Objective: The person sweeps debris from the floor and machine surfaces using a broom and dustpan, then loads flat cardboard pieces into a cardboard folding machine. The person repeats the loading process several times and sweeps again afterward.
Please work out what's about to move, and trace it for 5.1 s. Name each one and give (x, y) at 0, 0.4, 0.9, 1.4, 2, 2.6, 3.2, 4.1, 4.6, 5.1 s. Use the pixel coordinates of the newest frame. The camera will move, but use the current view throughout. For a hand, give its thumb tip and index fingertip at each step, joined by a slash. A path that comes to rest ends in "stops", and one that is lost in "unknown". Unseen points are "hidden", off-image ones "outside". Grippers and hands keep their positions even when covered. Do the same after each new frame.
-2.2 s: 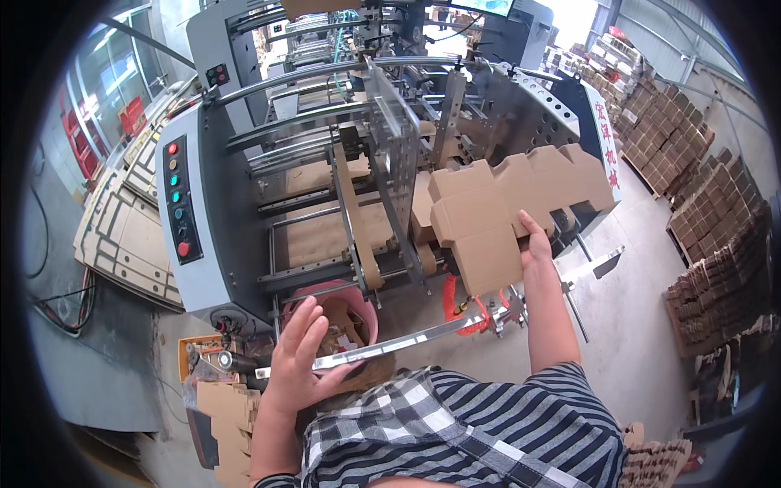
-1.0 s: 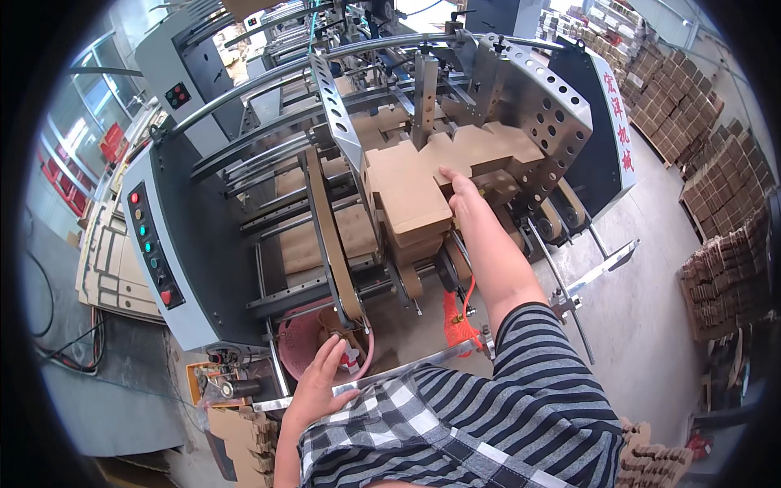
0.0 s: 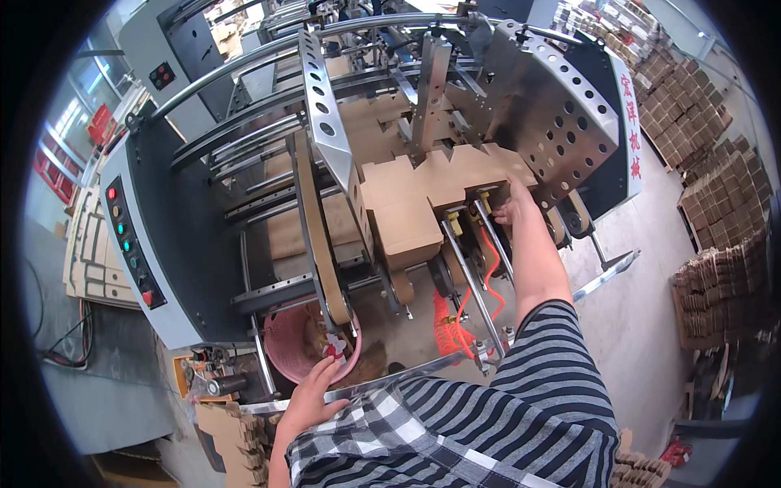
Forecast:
stack of flat brown cardboard blanks: (229, 439) (229, 439) (229, 439) (229, 439) (229, 439) (229, 439) (229, 439) (229, 439) (242, 449) (246, 451)
left hand: (345, 404)/(338, 364) (349, 411)/(341, 374) (352, 406)/(346, 370) (401, 350)/(414, 322) (417, 272)/(418, 252) (327, 335)/(325, 325) (298, 396)/(296, 391) (285, 438)/(281, 432) outside (251, 486)/(256, 483)
right hand: (505, 171)/(502, 198) (489, 158)/(485, 182) (422, 264)/(426, 263) (442, 247)/(447, 233) (430, 287)/(431, 287) (406, 310)/(407, 303) (509, 214)/(509, 210) (305, 419)/(301, 399) (229, 402)/(238, 391) (228, 411)/(235, 401)

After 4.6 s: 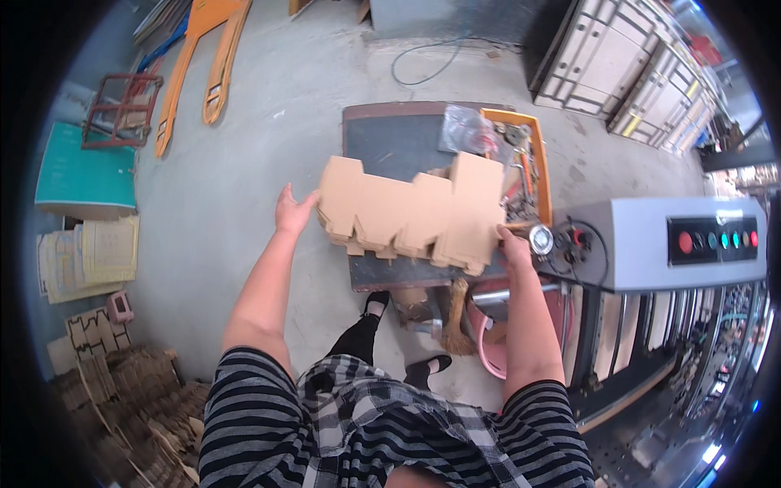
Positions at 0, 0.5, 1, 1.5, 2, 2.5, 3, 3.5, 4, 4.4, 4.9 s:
stack of flat brown cardboard blanks: (412, 211) (398, 205) (399, 190) (398, 217) (413, 226) (407, 220) (407, 215) (451, 260) outside hidden outside
left hand: (311, 192)/(289, 186) (336, 198)/(334, 196) (317, 219)/(302, 172) (322, 243)/(304, 185) (331, 252)/(333, 184) (374, 227)/(386, 196) (372, 230)/(387, 199) (387, 221)/(427, 199) outside outside (588, 442)/(612, 403)
right hand: (497, 226)/(500, 233) (483, 217)/(486, 222) (500, 247)/(509, 223) (484, 252)/(502, 204) (493, 245)/(495, 218) (506, 252)/(499, 228) (412, 223)/(411, 195) (415, 276)/(448, 237) (606, 481)/(625, 443) outside/(612, 485) outside/(661, 478)

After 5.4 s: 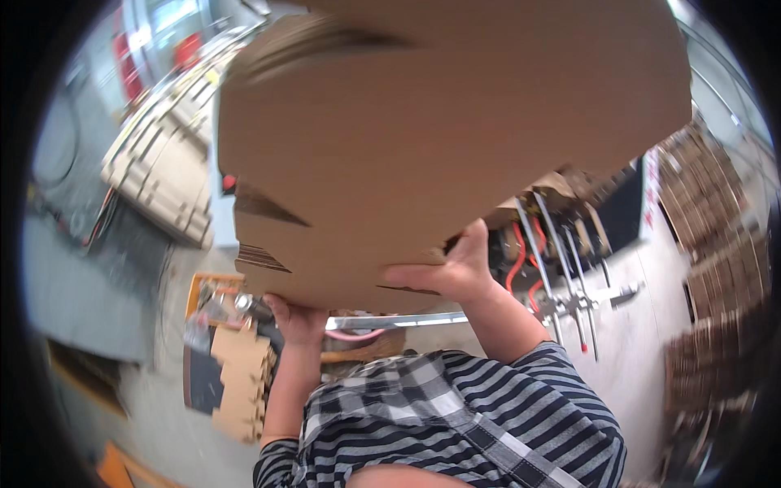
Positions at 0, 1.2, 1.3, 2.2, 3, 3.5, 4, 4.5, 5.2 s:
stack of flat brown cardboard blanks: (409, 171) (547, 204) (545, 200) (543, 186) (543, 177) (537, 175) (537, 169) stops
left hand: (265, 299)/(286, 258) (432, 284)/(428, 283) (428, 287)/(426, 286) (438, 291)/(437, 283) (520, 212)/(498, 195) (500, 212)/(492, 210) (516, 219)/(506, 207) (511, 214)/(493, 194) (499, 238)/(472, 215)
right hand: (397, 278)/(418, 207) (557, 217)/(553, 221) (556, 212)/(551, 216) (556, 195)/(552, 199) (549, 187)/(545, 188) (547, 183)/(542, 186) (541, 180)/(534, 181) (528, 171)/(521, 175) (595, 175)/(586, 177)

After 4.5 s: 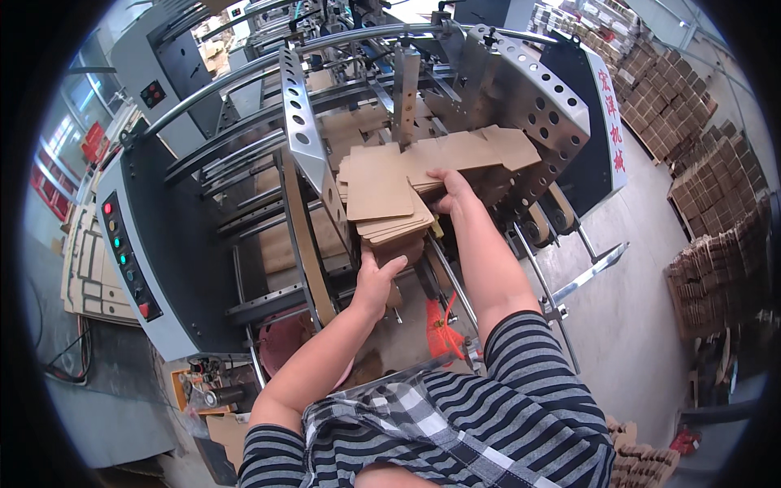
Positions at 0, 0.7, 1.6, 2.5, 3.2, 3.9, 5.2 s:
left hand: (403, 259)/(379, 231) (398, 293)/(363, 265) (395, 306)/(395, 292) (409, 296)/(412, 276) (400, 269)/(401, 265) (400, 276)/(393, 265) (410, 273)/(402, 259)
right hand: (427, 169)/(423, 173) (524, 140)/(511, 147) (522, 161)/(518, 169) (498, 212)/(498, 211) (499, 194)/(504, 195) (499, 200)/(499, 199) (426, 216)/(426, 211)

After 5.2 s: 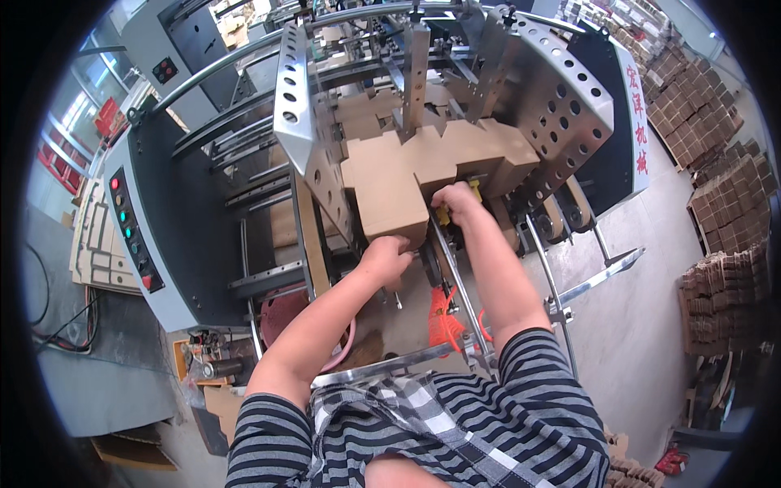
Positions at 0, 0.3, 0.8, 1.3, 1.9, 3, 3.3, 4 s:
stack of flat brown cardboard blanks: (222, 407) (222, 407) (222, 407) (222, 407) (222, 407) (222, 407) (222, 407) (242, 438)
left hand: (412, 260)/(406, 244) (413, 260)/(405, 244) (407, 294)/(404, 278) (376, 372)/(376, 361) (374, 386)/(374, 380) outside outside (255, 470)/(264, 466)
right hand: (434, 202)/(436, 196) (430, 197)/(430, 191) (498, 188)/(496, 184) (512, 197)/(515, 196) (484, 191)/(472, 186) (270, 458)/(272, 450) (242, 395)/(249, 381) (233, 385)/(243, 382)

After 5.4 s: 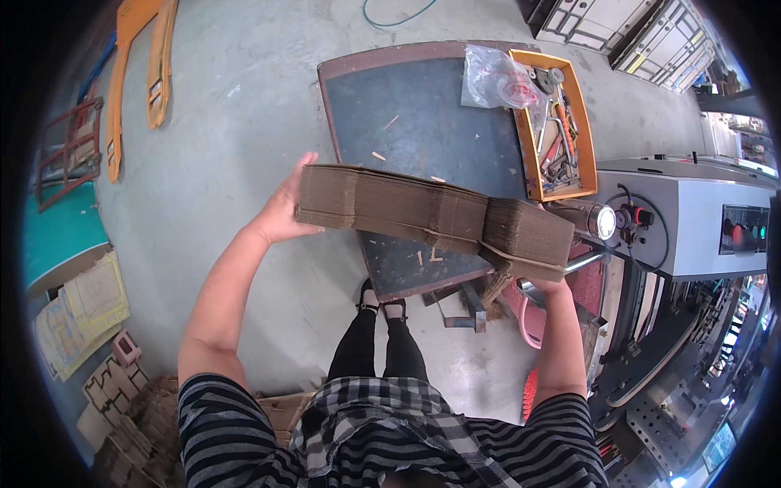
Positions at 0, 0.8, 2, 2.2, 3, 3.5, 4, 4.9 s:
left hand: (320, 228)/(311, 149) (430, 247)/(427, 184) (418, 238)/(427, 184) (404, 239)/(419, 192) (414, 240)/(425, 186) (417, 241)/(426, 185) (415, 228)/(427, 181) (422, 225)/(427, 183)
right hand: (513, 264)/(535, 217) (515, 255)/(540, 215) (447, 235)/(456, 183) (449, 232)/(458, 178) (447, 230)/(457, 176) (512, 289)/(523, 235) (526, 275)/(567, 226) (538, 265)/(551, 221)

